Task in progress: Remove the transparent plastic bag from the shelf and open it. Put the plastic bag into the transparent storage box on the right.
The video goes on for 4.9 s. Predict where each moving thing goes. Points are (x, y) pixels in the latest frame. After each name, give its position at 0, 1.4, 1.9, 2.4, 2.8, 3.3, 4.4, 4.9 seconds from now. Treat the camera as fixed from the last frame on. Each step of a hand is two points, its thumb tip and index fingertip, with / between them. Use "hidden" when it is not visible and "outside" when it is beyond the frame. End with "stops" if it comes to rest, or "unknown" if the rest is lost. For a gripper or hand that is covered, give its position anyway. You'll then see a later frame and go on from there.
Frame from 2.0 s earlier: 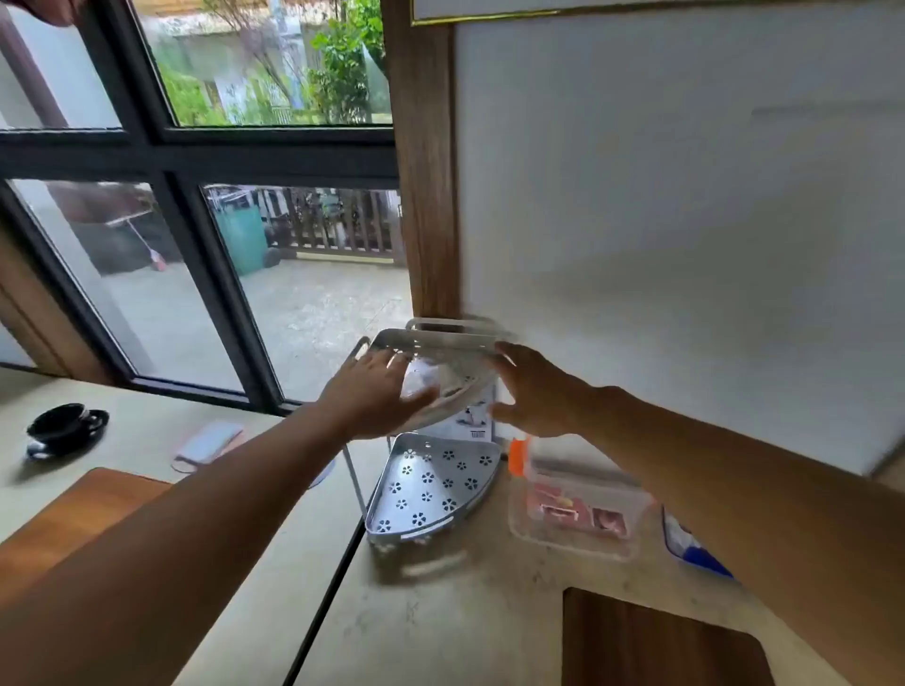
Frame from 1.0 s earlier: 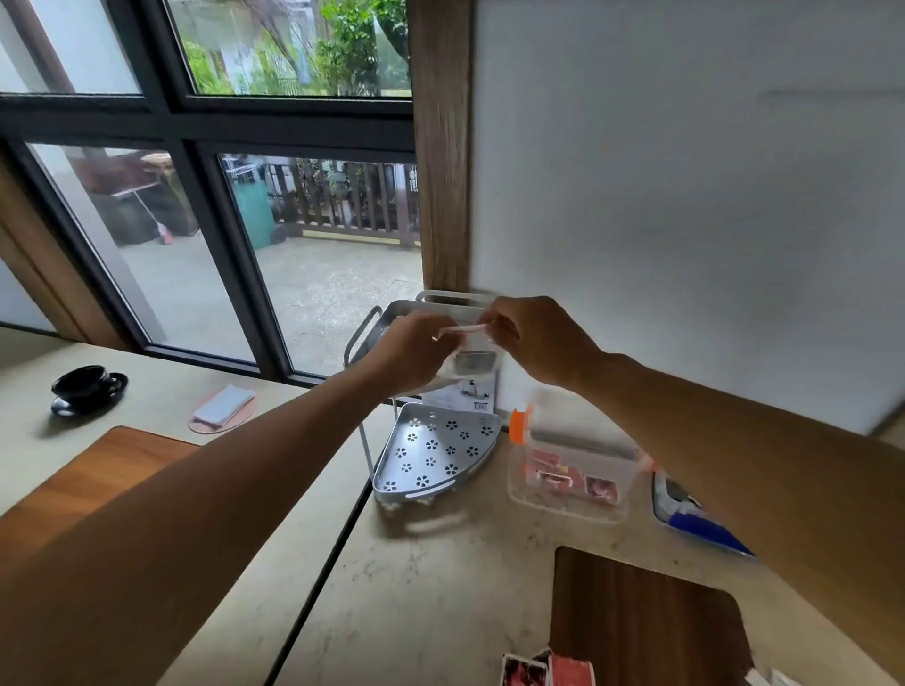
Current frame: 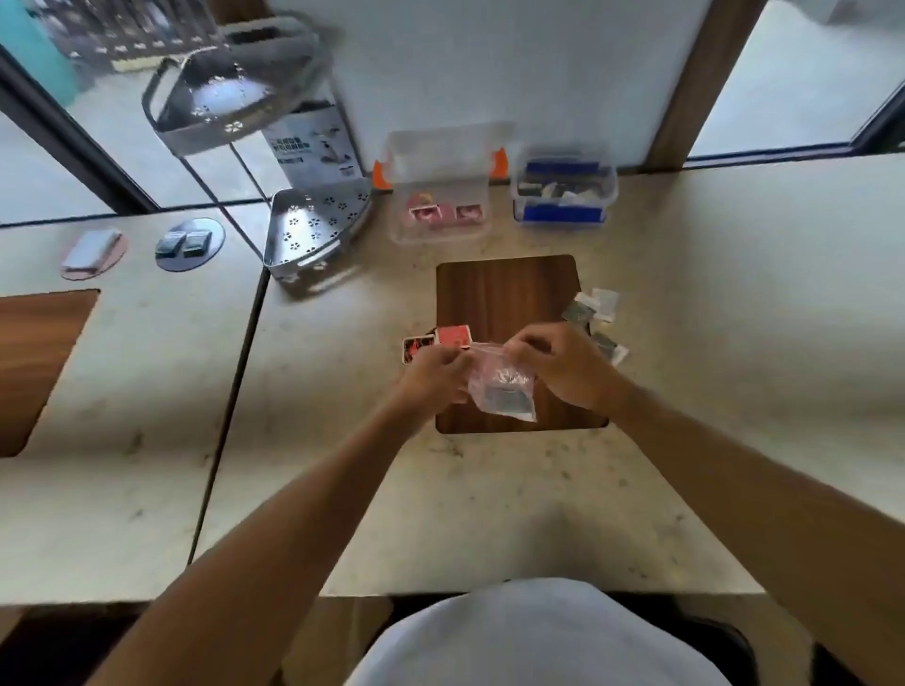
transparent plastic bag: (502, 382) (517, 487) (514, 485) (525, 502) (534, 505) (525, 484) (546, 330) (580, 173)
gray and white packet: (506, 399) hidden hidden hidden hidden (523, 482) (549, 354) (578, 203)
left hand: (470, 360)/(485, 374) (517, 482)/(523, 489) (519, 484)/(527, 494) (516, 486)/(519, 498) (518, 485)/(518, 512) (511, 484)/(507, 485) (534, 369)/(533, 374) (557, 210)/(561, 221)
right hand: (506, 346)/(506, 360) (527, 477)/(519, 476) (526, 489)/(526, 493) (529, 488)/(525, 488) (541, 476)/(542, 481) (546, 452)/(546, 456) (561, 368)/(555, 371) (587, 210)/(580, 215)

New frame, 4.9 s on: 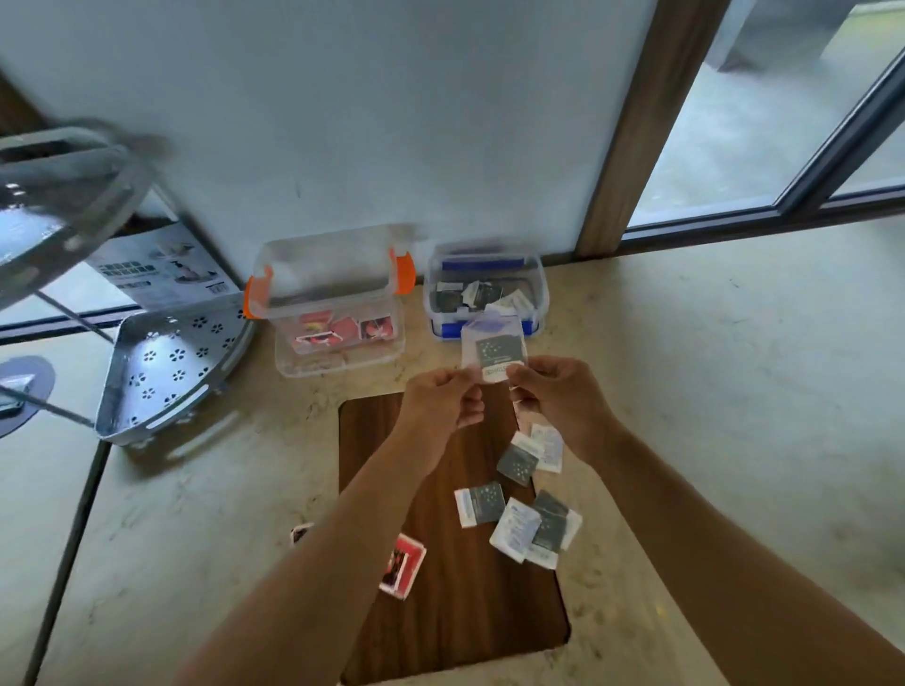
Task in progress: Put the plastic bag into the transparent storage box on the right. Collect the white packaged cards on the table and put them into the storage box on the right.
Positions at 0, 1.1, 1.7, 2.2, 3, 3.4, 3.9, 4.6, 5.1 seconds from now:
transparent plastic bag: (493, 347) (497, 310) (520, 511) outside outside outside stops
gray and white packet: (547, 535) (547, 535) (547, 535) (547, 535) (547, 535) (547, 535) (547, 535) (570, 567) (505, 605)
left hand: (474, 364)/(482, 375) (479, 330)/(481, 335) (510, 536)/(504, 524) outside outside outside (502, 619)/(512, 625) (526, 586)/(527, 590) (495, 560)/(505, 552)
right hand: (511, 364)/(504, 369) (522, 326)/(518, 338) (552, 513)/(539, 524) outside outside outside (570, 579)/(563, 567) (581, 573)/(588, 575) (517, 595)/(522, 633)

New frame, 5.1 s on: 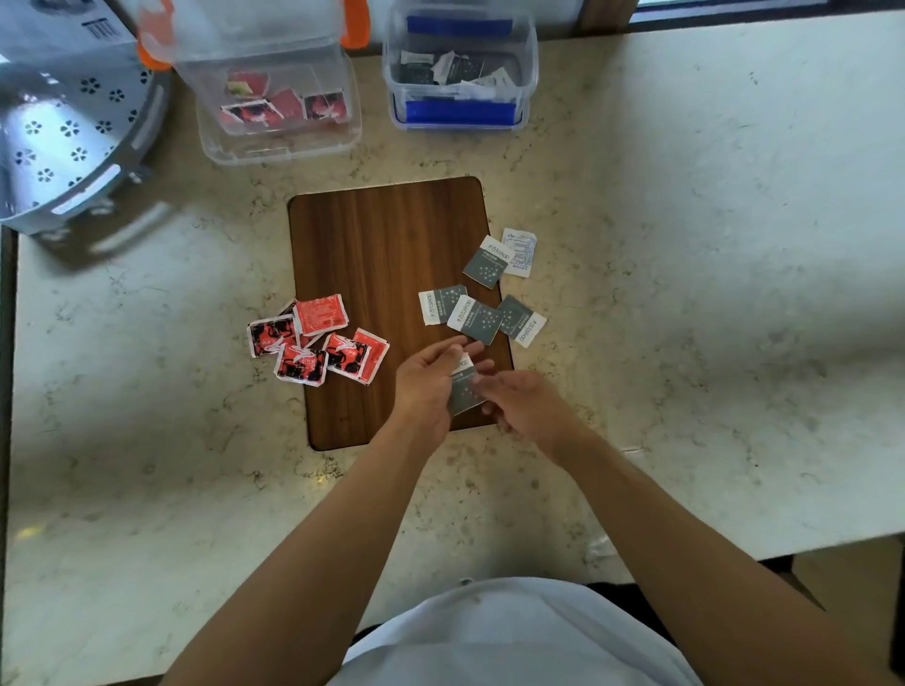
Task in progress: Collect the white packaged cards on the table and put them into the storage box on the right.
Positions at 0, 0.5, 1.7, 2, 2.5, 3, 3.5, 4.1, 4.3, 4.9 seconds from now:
gray and white packet: (464, 385) (450, 389) (443, 415) hidden hidden hidden hidden hidden hidden hidden
gray and white packet: (520, 321) (523, 323) (447, 402) (433, 399) (426, 392) hidden hidden hidden hidden hidden
gray and white packet: (475, 320) (475, 320) (475, 320) (476, 320) (445, 348) (422, 382) (437, 370) hidden hidden hidden
gray and white packet: (443, 304) (443, 304) (443, 304) (443, 304) (443, 304) (441, 300) (450, 317) (443, 336) (441, 333) hidden
gray and white packet: (488, 262) (488, 262) (488, 262) (488, 262) (488, 262) (488, 262) (488, 262) (487, 264) (484, 265) (449, 340)
left hand: (457, 349)/(467, 345) (423, 333)/(451, 349) (442, 401)/(448, 367) (421, 387)/(434, 361) (396, 339)/(428, 355) (405, 371)/(420, 348) (418, 320)/(437, 330) (431, 316)/(441, 299) (430, 302)/(442, 300) (449, 295)/(451, 307)
right hand: (475, 376)/(478, 406) (523, 330)/(536, 317) (447, 381)/(449, 366) (478, 328)/(490, 299) (450, 349)/(455, 351) (450, 302)/(436, 275) (449, 314)/(458, 311) (492, 266)/(503, 271) (491, 270)/(496, 276) (509, 265)/(543, 253)

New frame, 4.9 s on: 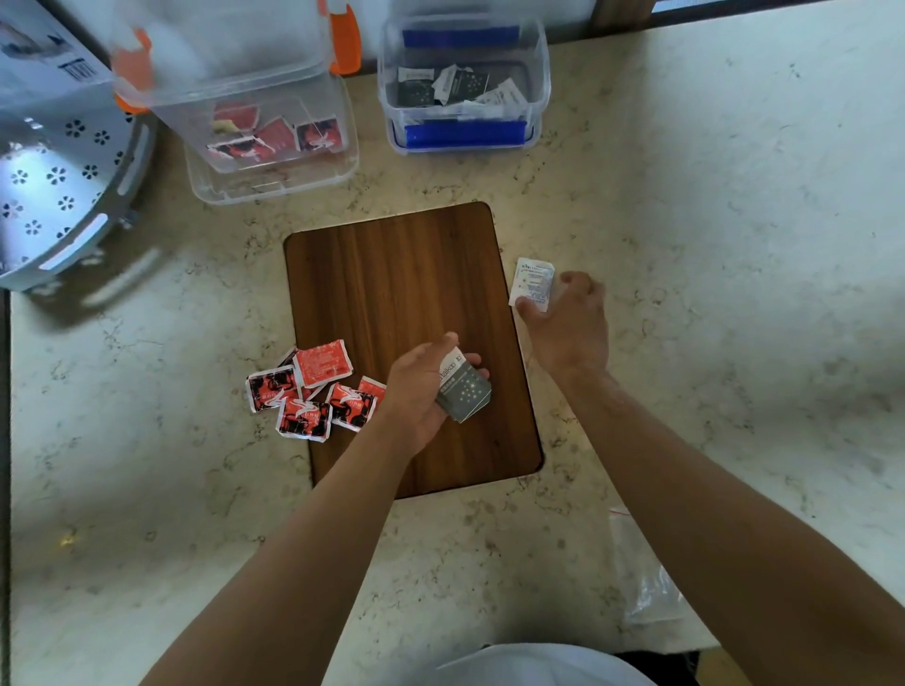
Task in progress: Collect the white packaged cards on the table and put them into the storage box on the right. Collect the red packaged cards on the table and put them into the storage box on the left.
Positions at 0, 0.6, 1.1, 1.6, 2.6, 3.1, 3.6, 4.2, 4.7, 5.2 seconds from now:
gray and white packet: (461, 386) (460, 392) (448, 420) hidden hidden hidden hidden hidden hidden hidden
gray and white packet: (532, 284) (491, 363) (463, 383) (447, 383) (462, 64) stops
red and black packet: (351, 407) (351, 407) (351, 407) (351, 407) (351, 407) (351, 407) (351, 407) (351, 407) (354, 414) (276, 506)
left hand: (460, 339)/(463, 349) (446, 338)/(465, 354) (446, 374)/(444, 362) (432, 353)/(439, 347) outside/(440, 23) outside/(440, 21) (336, 76)/(368, 123) (259, 425)/(298, 445) (286, 473)/(316, 468) (249, 478)/(269, 478)
right hand: (525, 299)/(562, 283) (501, 355)/(496, 354) (472, 367)/(481, 350) (443, 365)/(448, 342) (476, 28)/(487, 36) (489, 26)/(495, 34) (431, 173)/(421, 168) (358, 425)/(369, 398) (370, 419)/(378, 421) (315, 452)/(317, 447)

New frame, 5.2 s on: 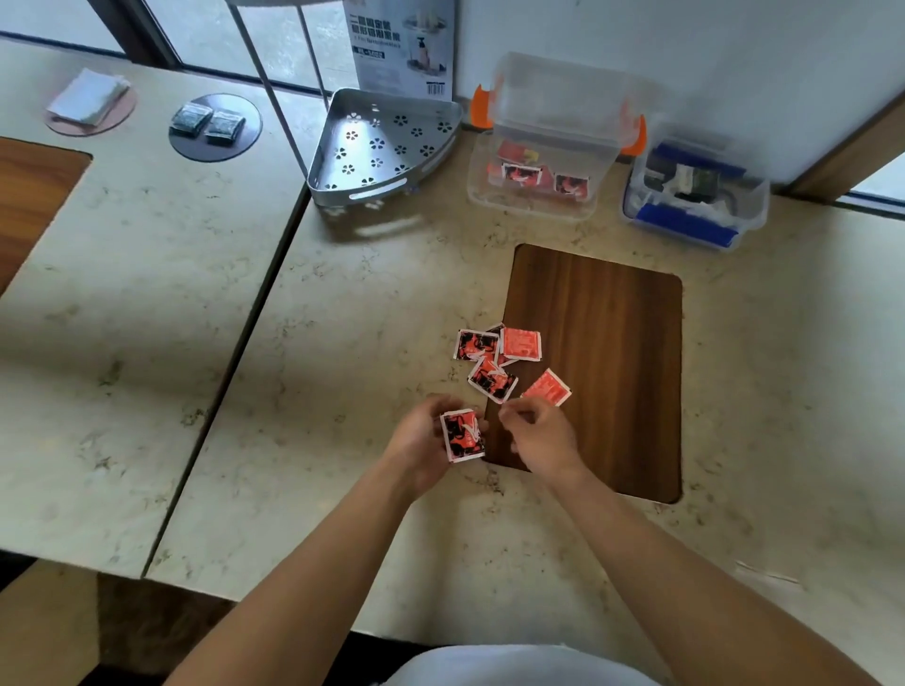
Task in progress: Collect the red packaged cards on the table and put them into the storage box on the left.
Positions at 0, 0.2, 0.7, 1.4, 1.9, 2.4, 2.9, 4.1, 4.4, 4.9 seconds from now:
red and black packet: (462, 434) (447, 427) (436, 402) hidden hidden hidden hidden hidden hidden hidden
red and black packet: (492, 379) (491, 377) (468, 376) (428, 400) hidden hidden hidden hidden hidden hidden
red and black packet: (477, 345) (477, 345) (477, 345) (477, 350) (458, 408) (452, 401) (458, 402) hidden hidden hidden
red and black packet: (520, 344) (520, 344) (520, 344) (520, 344) (520, 344) (513, 352) (489, 366) (453, 405) hidden hidden
red and black packet: hidden hidden (487, 338) (487, 338) (487, 338) (487, 338) (487, 338) (485, 358) (471, 390) (484, 403)
left hand: (453, 402)/(467, 409) (439, 395)/(450, 398) (432, 371)/(444, 377) (413, 369)/(436, 375) (432, 362)/(467, 381) (452, 396)/(466, 386) (453, 390)/(463, 380) (433, 367)/(460, 381) (460, 367)/(485, 382) (485, 409)/(487, 395)
right hand: (506, 405)/(505, 403) (496, 384)/(510, 367) (474, 380)/(475, 389) (478, 355)/(480, 338) (455, 389)/(440, 360) (520, 359)/(511, 333) (485, 360)/(496, 357) (494, 352)/(482, 342) (471, 388)/(473, 361) (539, 405)/(560, 376)

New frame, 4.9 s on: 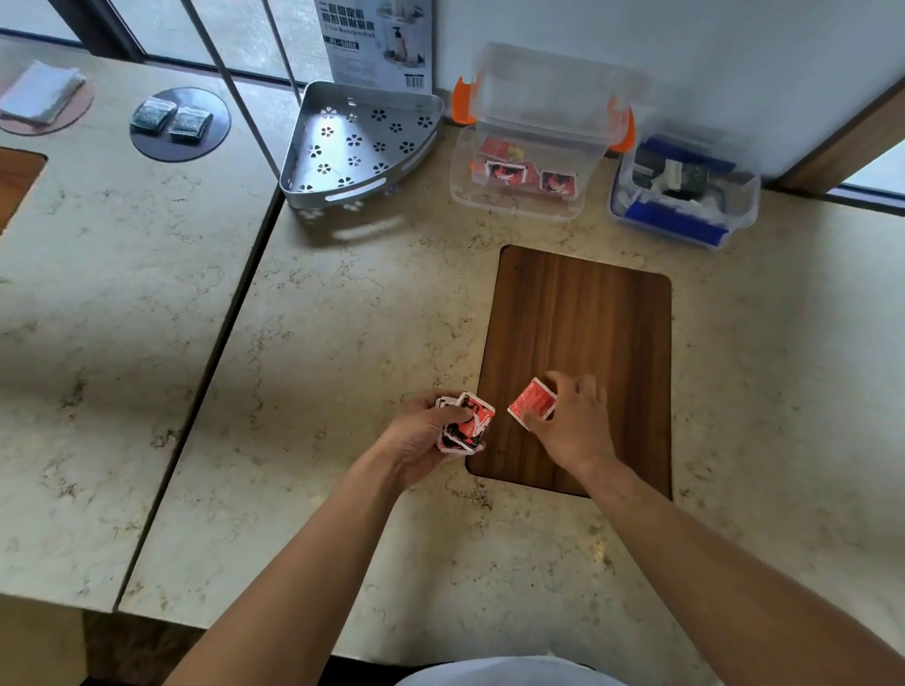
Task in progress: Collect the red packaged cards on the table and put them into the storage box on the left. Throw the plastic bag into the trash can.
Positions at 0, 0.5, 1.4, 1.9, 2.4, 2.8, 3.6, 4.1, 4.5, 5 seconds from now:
red and black packet: (533, 403) (500, 408) (474, 383) (516, 285) (552, 104) (543, 106) (531, 144) stops
left hand: (470, 422)/(472, 407) (455, 412)/(472, 401) (465, 369)/(474, 364) (498, 274)/(506, 271) (532, 92)/(536, 95) (544, 70)/(537, 88) (536, 74)/(527, 69) (560, 206)/(537, 170) (559, 378)/(530, 333) (710, 512)/(678, 465)
right hand: (526, 413)/(547, 382) (493, 391)/(490, 381) (475, 394)/(474, 401) (528, 283)/(538, 272) (563, 99)/(574, 94) (554, 99)/(564, 108) (569, 74)/(573, 77) (633, 201)/(640, 172) (629, 377)/(644, 339) (776, 547)/(797, 520)

